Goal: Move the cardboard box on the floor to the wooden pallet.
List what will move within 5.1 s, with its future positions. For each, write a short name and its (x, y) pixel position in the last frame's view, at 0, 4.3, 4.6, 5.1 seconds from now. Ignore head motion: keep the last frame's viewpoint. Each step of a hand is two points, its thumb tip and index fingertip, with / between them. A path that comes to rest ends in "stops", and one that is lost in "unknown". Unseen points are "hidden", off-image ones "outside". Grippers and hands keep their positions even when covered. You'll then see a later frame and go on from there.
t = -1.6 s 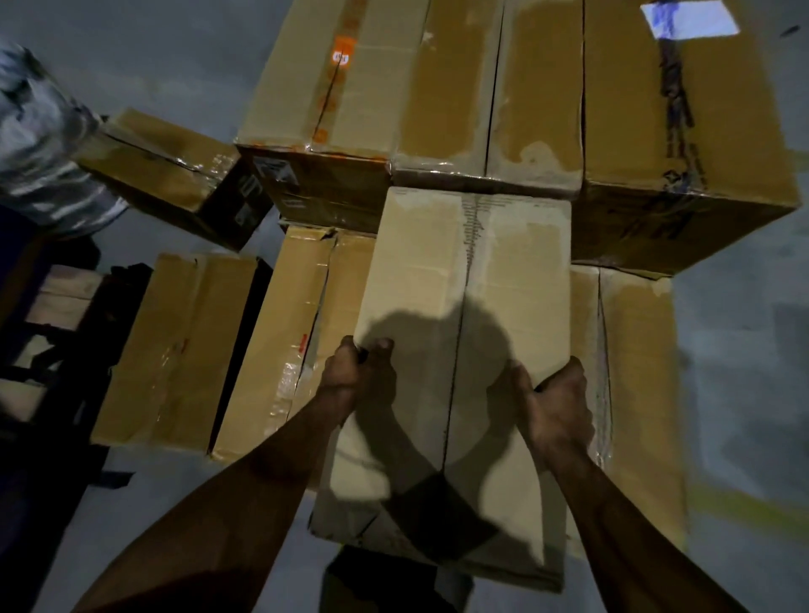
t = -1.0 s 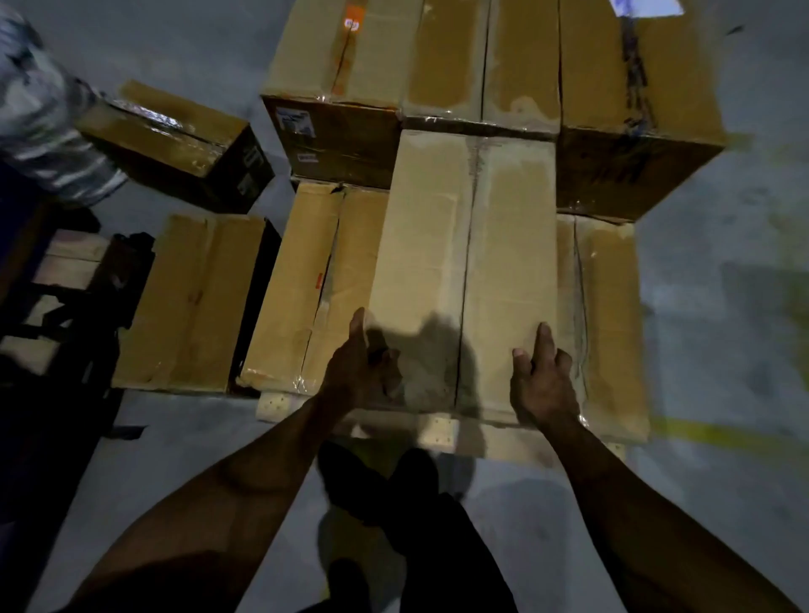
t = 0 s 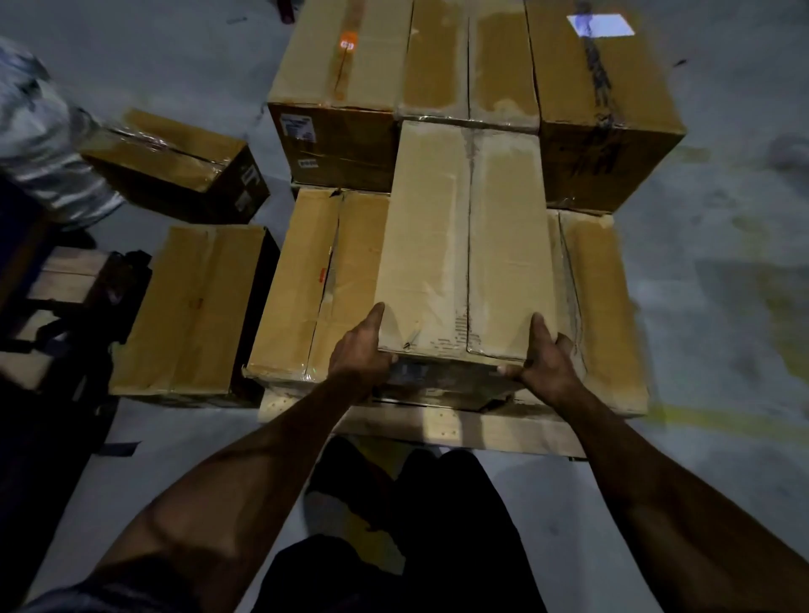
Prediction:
brown cardboard box with clear tape: (193, 312) (193, 312) (193, 312) (192, 295)
left hand: (394, 358)/(378, 301) (136, 276)/(138, 286) (155, 296)/(153, 303) (153, 291)/(154, 302)
right hand: (495, 370)/(531, 318) (214, 279)/(256, 287) (222, 294)/(262, 302) (219, 302)/(243, 304)

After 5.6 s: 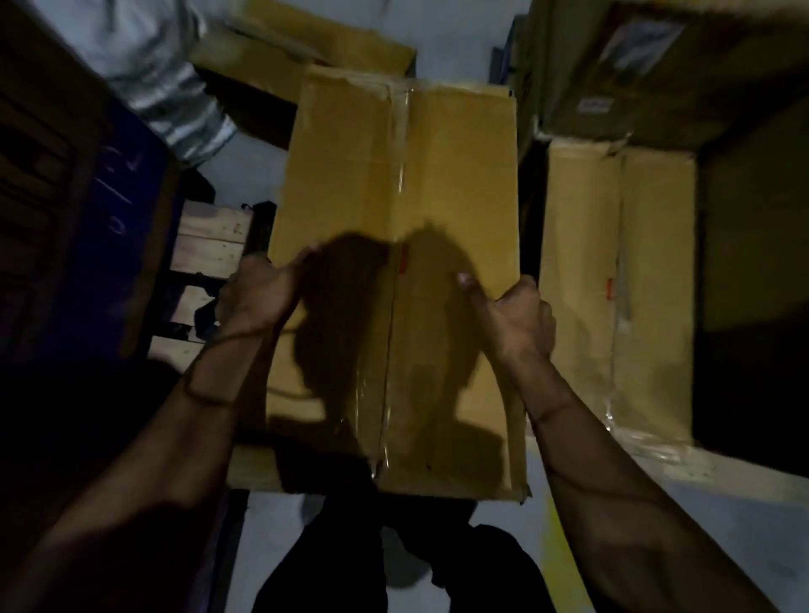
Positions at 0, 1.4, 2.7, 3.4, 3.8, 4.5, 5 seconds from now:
brown cardboard box with clear tape: (398, 281) hidden hidden hidden hidden hidden outside

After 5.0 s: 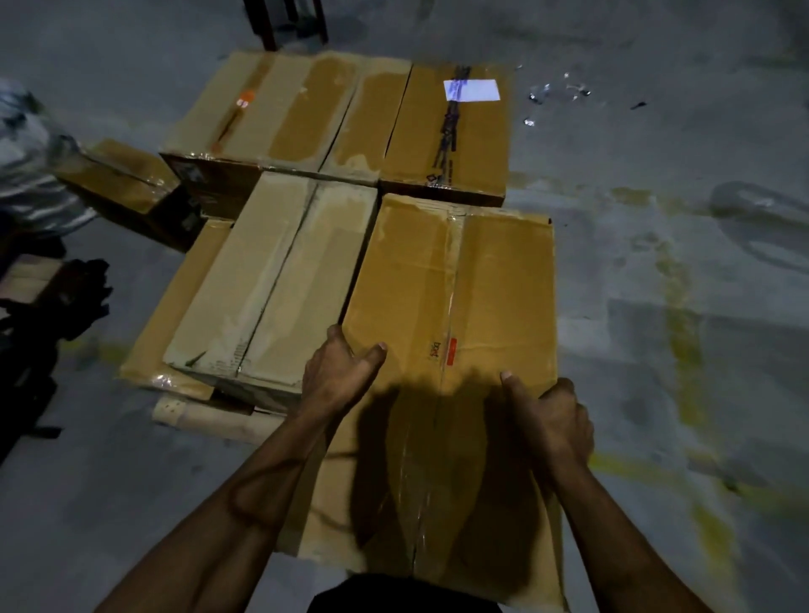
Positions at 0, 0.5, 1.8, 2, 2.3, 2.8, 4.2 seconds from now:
brown cardboard box with clear tape: (440, 386) (434, 298) (407, 329) (407, 332) (402, 326) (401, 323) (344, 359)
left hand: (383, 342)/(348, 336) (382, 302)/(355, 292) (334, 421)/(328, 361) (329, 414)/(330, 359) (324, 405)/(326, 355) (317, 401)/(324, 355) (105, 533)/(98, 506)
right hand: (507, 368)/(547, 388) (478, 313)/(509, 328) (422, 441)/(464, 390) (434, 432)/(465, 387) (429, 424)/(461, 382) (436, 422)/(459, 381) (233, 490)/(257, 464)

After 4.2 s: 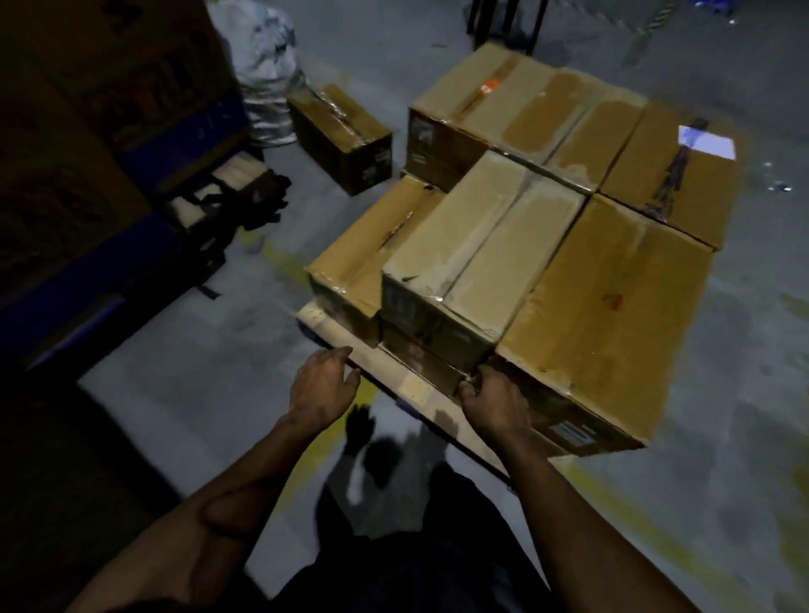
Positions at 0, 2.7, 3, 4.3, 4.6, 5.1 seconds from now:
narrow brown cardboard box with torn top: (339, 134) (339, 134) (339, 134) (341, 113) (342, 74) (345, 1)
left hand: (355, 370)/(344, 350) (293, 47)/(291, 59) (304, 70)/(304, 81) (325, 96)/(323, 104) (320, 38)/(314, 61) outside
right hand: (462, 382)/(473, 374) (334, 18)/(347, 24) (341, 49)/(351, 58) (346, 83)/(361, 93) (349, 42)/(366, 56) outside

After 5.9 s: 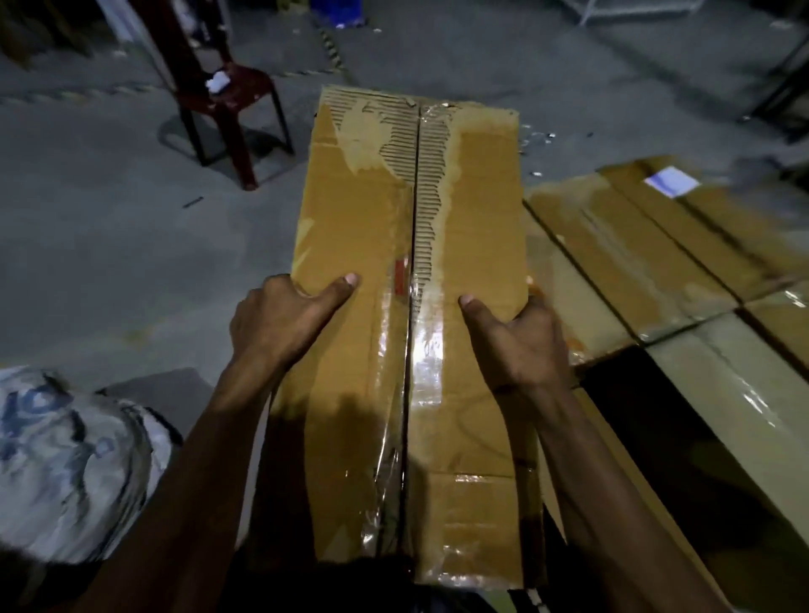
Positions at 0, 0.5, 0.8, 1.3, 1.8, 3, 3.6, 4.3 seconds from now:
narrow brown cardboard box with torn top: (410, 329) (548, 344) (630, 425) outside outside outside outside outside
left hand: (356, 270)/(311, 295) (524, 251)/(464, 274) (638, 324)/(556, 327) outside outside outside outside outside
right hand: (466, 290)/(503, 301) (647, 329)/(677, 365) (765, 453)/(800, 513) outside unknown

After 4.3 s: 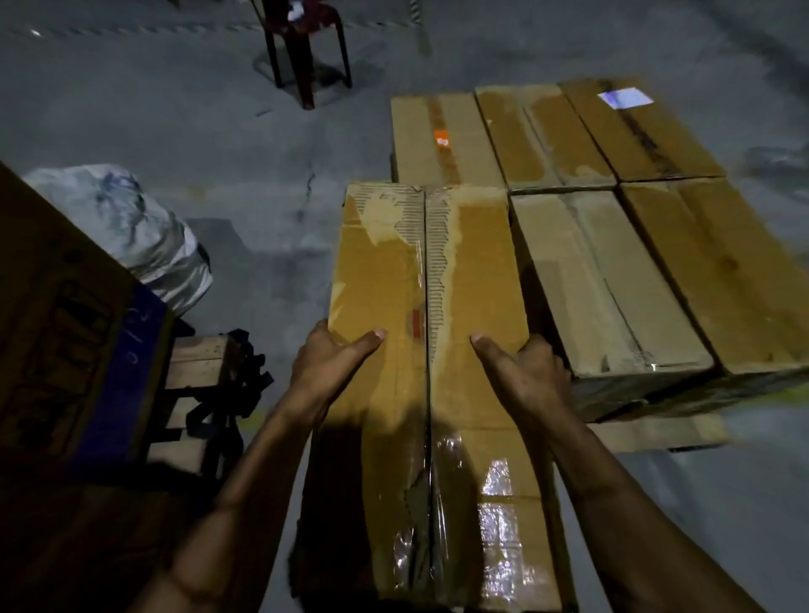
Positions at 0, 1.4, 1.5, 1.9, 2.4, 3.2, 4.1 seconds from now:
narrow brown cardboard box with torn top: (427, 373) (475, 298) (479, 293) (482, 285) (487, 292) (486, 290) (487, 284)
left hand: (387, 325)/(352, 320) (440, 293)/(423, 280) (443, 290)/(425, 275) (453, 333)/(426, 310) (457, 399)/(427, 361) (449, 386)/(431, 355) (452, 381)/(439, 347)

